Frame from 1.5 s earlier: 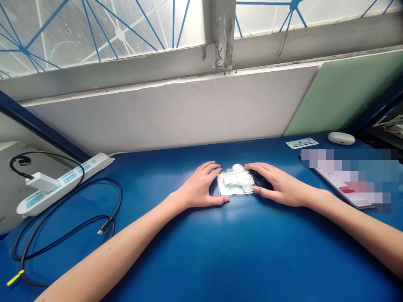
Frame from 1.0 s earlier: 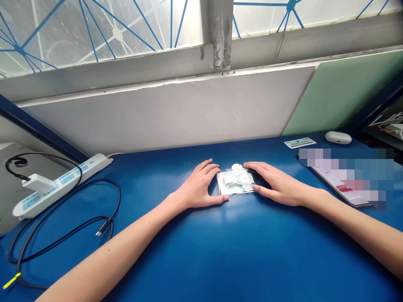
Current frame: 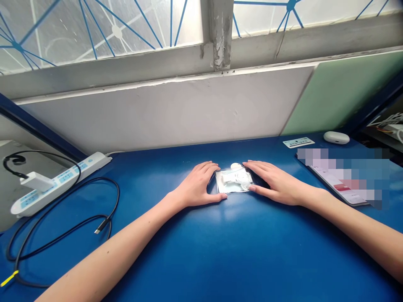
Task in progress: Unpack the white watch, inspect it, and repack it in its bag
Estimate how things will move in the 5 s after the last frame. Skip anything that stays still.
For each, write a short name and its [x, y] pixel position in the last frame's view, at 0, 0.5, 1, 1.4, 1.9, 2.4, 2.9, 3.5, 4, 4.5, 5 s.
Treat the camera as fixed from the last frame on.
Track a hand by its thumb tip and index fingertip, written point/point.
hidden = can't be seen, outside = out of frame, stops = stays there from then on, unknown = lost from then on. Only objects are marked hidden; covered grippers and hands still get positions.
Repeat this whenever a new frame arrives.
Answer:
clear plastic bag with white label: [234, 181] [234, 181] [234, 181] [234, 181] [234, 179] [238, 174] [237, 175] [236, 179] stops
left hand: [226, 199]/[222, 170] [226, 200]/[224, 171] [226, 200]/[223, 172] [224, 198]/[223, 172] [224, 188]/[223, 172] [222, 191]/[216, 153] [221, 191]/[225, 163] [222, 193]/[224, 171] [225, 192]/[224, 170] [225, 196]/[225, 171] [226, 195]/[225, 171]
right hand: [250, 189]/[243, 166] [251, 189]/[241, 166] [251, 189]/[242, 166] [250, 189]/[241, 167] [252, 185]/[240, 172] [254, 170]/[251, 167] [251, 169]/[245, 160] [252, 177]/[244, 163] [249, 191]/[243, 165] stops

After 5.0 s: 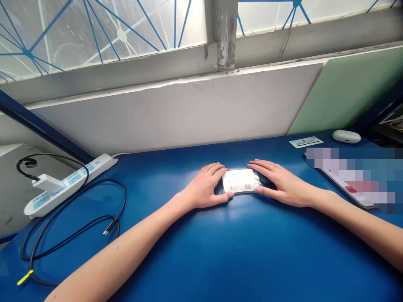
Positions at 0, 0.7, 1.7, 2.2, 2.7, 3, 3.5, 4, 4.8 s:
right hand: [256, 189]/[247, 166] [256, 191]/[247, 165] [255, 192]/[248, 165] [254, 190]/[249, 166] [250, 184]/[247, 163] [256, 178]/[249, 163] [259, 175]/[247, 157] [260, 175]/[247, 168] [256, 186]/[245, 174]

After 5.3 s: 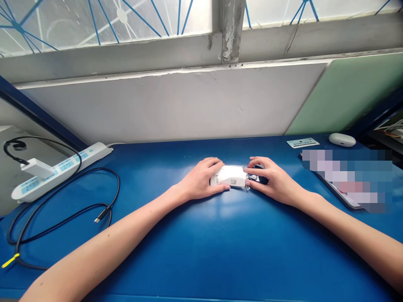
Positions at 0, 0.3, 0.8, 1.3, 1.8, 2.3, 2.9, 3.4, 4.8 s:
white wristwatch: hidden hidden hidden hidden hidden hidden [252, 174] [256, 177] [247, 161]
left hand: [230, 189]/[228, 168] [230, 189]/[227, 169] [228, 187]/[224, 169] [229, 188]/[225, 168] [229, 193]/[228, 170] [229, 190]/[228, 171] [228, 188]/[227, 171] [228, 191]/[229, 171] [225, 184]/[221, 156]
right hand: [248, 182]/[242, 174] [245, 181]/[244, 181] [248, 181]/[246, 179] [250, 180]/[246, 176] [253, 180]/[246, 175] [254, 178]/[248, 172] [261, 177]/[253, 169] [255, 185]/[247, 174] [262, 167]/[255, 157]

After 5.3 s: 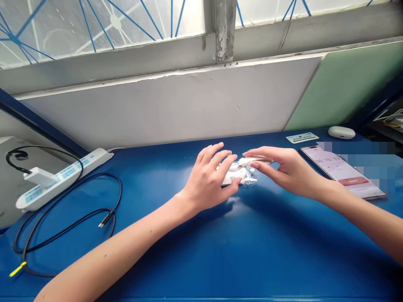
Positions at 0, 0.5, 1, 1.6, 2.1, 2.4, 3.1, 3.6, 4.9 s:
white wristwatch: [248, 161] [232, 138] [226, 152] [227, 151] [229, 153] stops
left hand: [237, 176]/[237, 159] [239, 161]/[249, 173] [236, 160]/[246, 172] [238, 159]/[245, 173] [238, 160]/[246, 175] [235, 163]/[247, 177] [236, 166]/[248, 179] [231, 163]/[241, 173] [236, 169]/[248, 177]
right hand: [252, 163]/[244, 157] [221, 136]/[222, 144] [221, 134]/[207, 141] [221, 133]/[208, 141] [219, 138]/[208, 142] [222, 136]/[212, 143] [224, 133]/[210, 141] [229, 132]/[210, 137] [215, 144]/[208, 143]

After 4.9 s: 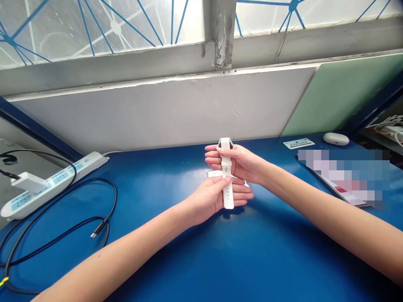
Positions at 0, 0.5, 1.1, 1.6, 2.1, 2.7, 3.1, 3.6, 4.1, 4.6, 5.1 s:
white wristwatch: [226, 162] [226, 163] [226, 163] [239, 141] [222, 149] [220, 162] [225, 168] [226, 162] [226, 164] [226, 160] [232, 174]
left hand: [235, 176]/[247, 184] [235, 177]/[247, 181] [234, 178]/[245, 183] [230, 166]/[249, 174] [224, 162]/[234, 159] [238, 171]/[244, 181] [242, 176]/[248, 187] [233, 173]/[244, 183] [236, 174]/[247, 183] [232, 166]/[240, 176] [228, 180]/[232, 177]
right hand: [215, 151]/[207, 149] [216, 152]/[209, 151] [220, 151]/[208, 151] [244, 125]/[231, 122] [220, 141]/[216, 145] [219, 140]/[214, 158] [216, 158]/[205, 156] [226, 133]/[206, 144] [227, 130]/[205, 148] [227, 130]/[209, 144] [242, 180]/[232, 171]

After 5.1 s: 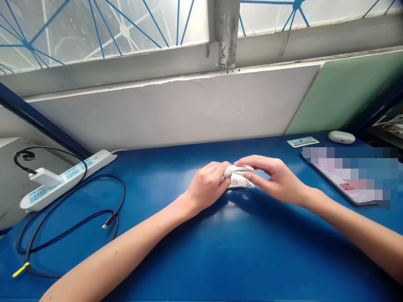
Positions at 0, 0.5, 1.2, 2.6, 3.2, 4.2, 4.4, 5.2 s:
white wristwatch: [236, 170] [242, 169] [251, 166] hidden hidden hidden hidden hidden
left hand: [231, 176]/[236, 173] [239, 190]/[232, 161] [230, 186]/[229, 170] [233, 190]/[233, 171] [233, 190]/[233, 171] [238, 198]/[235, 173] stops
right hand: [245, 176]/[236, 167] [258, 175]/[246, 167] [265, 169]/[255, 165] [255, 180]/[242, 179] [259, 187]/[248, 179] [253, 180]/[246, 178] [251, 186]/[240, 178] [251, 183]/[239, 178]

